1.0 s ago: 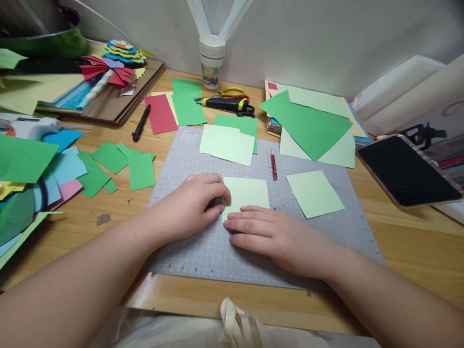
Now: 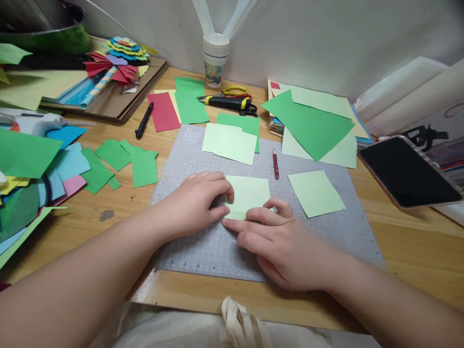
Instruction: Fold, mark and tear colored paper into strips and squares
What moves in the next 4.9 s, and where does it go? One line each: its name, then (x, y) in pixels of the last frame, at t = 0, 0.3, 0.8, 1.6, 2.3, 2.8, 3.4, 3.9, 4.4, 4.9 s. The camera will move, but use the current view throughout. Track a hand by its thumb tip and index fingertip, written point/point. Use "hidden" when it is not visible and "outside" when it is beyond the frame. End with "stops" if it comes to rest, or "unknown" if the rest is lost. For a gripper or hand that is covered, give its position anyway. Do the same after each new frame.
light green paper sheet: (247, 196) (248, 197) (249, 199) (247, 197) (246, 252) (245, 250) (241, 217) (244, 230) (244, 243) (269, 206)
left hand: (227, 208)/(230, 202) (227, 208)/(230, 202) (228, 207)/(229, 202) (241, 225)/(244, 197) (247, 227)/(238, 234) (244, 223)/(240, 234) (228, 198)/(227, 207) (236, 203)/(233, 208) (229, 219)/(223, 225) (225, 197)/(218, 201)
right hand: (256, 244)/(244, 249) (256, 252)/(230, 233) (292, 260)/(267, 227) (260, 214)/(269, 219) (257, 222)/(256, 230) (258, 225)/(258, 230) (290, 201)/(287, 204) (251, 213)/(258, 220) (247, 213)/(247, 227) (283, 178)/(282, 192)

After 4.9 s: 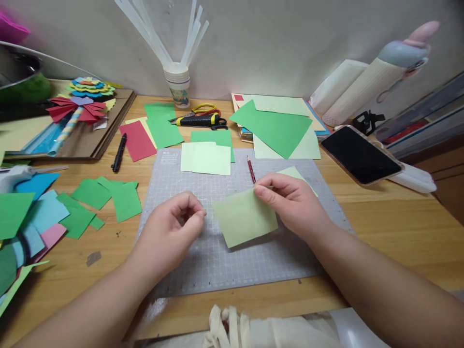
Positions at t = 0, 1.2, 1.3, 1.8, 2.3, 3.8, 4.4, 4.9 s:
light green paper sheet: (246, 217) (225, 232) (226, 235) (229, 244) (226, 243) (230, 257) (238, 241) (234, 261)
left hand: (206, 217)/(201, 221) (216, 208)/(214, 213) (219, 212)/(216, 218) (200, 199)/(208, 205) (224, 220)/(214, 232) (224, 232)/(221, 242) (203, 209)/(198, 216) (227, 235)/(223, 246)
right hand: (252, 189)/(255, 201) (234, 211)/(236, 214) (234, 211)/(234, 214) (237, 213)/(234, 213) (237, 222)/(231, 205) (230, 231)/(231, 238) (240, 212)/(245, 219) (236, 233)/(235, 241)

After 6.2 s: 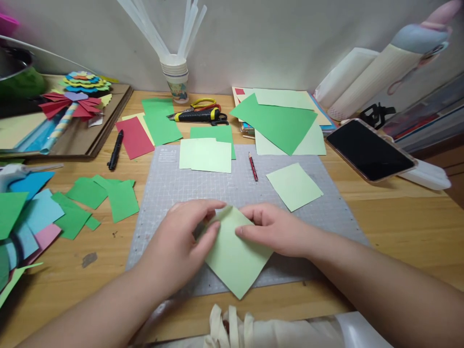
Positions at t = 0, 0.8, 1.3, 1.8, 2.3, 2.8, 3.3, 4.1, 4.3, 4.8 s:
light green paper sheet: (236, 251) (233, 218) (233, 222) (233, 223) (235, 224) (240, 227) (255, 175) (212, 162) stops
narrow light green paper strip: hidden hidden hidden hidden (213, 200) (212, 200) (209, 213) (120, 173) (118, 175) (118, 178)
left hand: (217, 224)/(224, 208) (205, 210)/(213, 192) (204, 210)/(213, 192) (208, 203)/(208, 183) (208, 203)/(207, 181) (208, 204)/(208, 181) (211, 205)/(206, 191) (120, 164)/(102, 148) (127, 160)/(107, 140) (162, 178)/(157, 155)
right hand: (234, 234)/(233, 237) (252, 194)/(246, 190) (250, 193)/(249, 187) (256, 213)/(250, 194) (256, 215)/(254, 201) (261, 230)/(256, 214) (280, 188)/(269, 177) (232, 175)/(221, 164) (237, 160)/(232, 155) (288, 191)/(289, 178)

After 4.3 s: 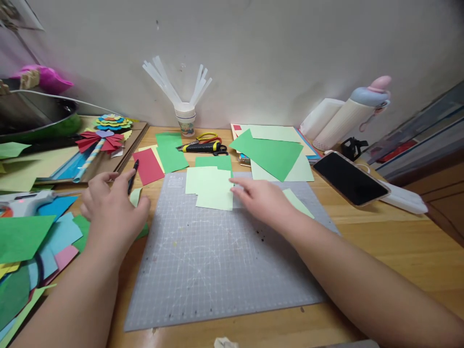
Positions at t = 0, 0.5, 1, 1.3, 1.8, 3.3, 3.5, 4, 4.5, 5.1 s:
light green paper sheet: (297, 202) (289, 213) (237, 223) (235, 227) (226, 204) (223, 231) (221, 228) (223, 228) (223, 227) (226, 225)
left hand: (148, 187)/(133, 171) (175, 202)/(171, 183) (214, 237)/(208, 194) (216, 241)/(229, 239) (216, 237)/(227, 232) (216, 257)/(211, 260) (221, 250)/(216, 256) (221, 243)/(214, 250) (230, 245)/(221, 249) (233, 244)/(225, 250)
right hand: (237, 187)/(233, 182) (283, 214)/(284, 202) (241, 208)/(235, 202) (241, 211)/(232, 205) (242, 220)/(232, 217) (252, 260)/(246, 247) (242, 248)/(243, 250) (244, 240)/(245, 246) (245, 243)/(245, 248) (252, 239)/(240, 244)

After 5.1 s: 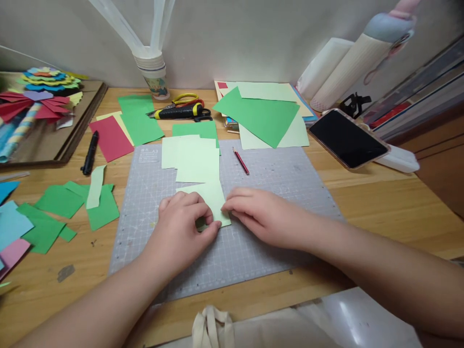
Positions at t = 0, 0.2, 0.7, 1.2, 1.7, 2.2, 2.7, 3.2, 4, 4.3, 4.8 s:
left hand: (218, 221)/(209, 228) (217, 221)/(209, 227) (218, 220)/(209, 227) (220, 225)/(226, 227) (218, 227)/(228, 228) (220, 226)/(228, 227) (221, 225)/(227, 227) (227, 246)/(230, 229) (221, 262)/(225, 233) (204, 269)/(211, 239) (181, 234)/(175, 233)
right hand: (238, 214)/(225, 221) (249, 225)/(228, 222) (249, 224)/(229, 222) (250, 222)/(227, 225) (256, 216)/(227, 217) (252, 228)/(231, 227) (248, 231)/(231, 230) (246, 230)/(230, 232) stops

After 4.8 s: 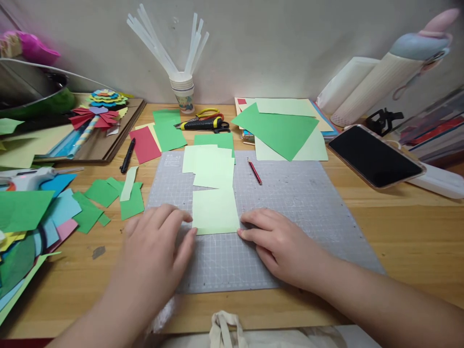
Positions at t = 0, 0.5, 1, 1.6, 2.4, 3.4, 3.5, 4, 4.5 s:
light green paper sheet: (215, 211) (216, 210) (215, 210) (215, 211) (215, 211) (213, 213) (213, 212) (215, 212) (220, 222)
left hand: (194, 230)/(189, 229) (204, 224)/(197, 235) (201, 225)/(192, 235) (201, 226)/(193, 235) (200, 225)/(192, 234) (187, 223)/(189, 227) (187, 223)/(189, 227) (196, 227)/(193, 227) (204, 235)/(196, 243)
right hand: (256, 237)/(239, 239) (257, 237)/(240, 240) (253, 238)/(239, 240) (248, 242)/(228, 233) (243, 246)/(217, 234) (232, 249)/(204, 235) (243, 250)/(217, 233) (263, 230)/(251, 238) (239, 239)/(236, 234)

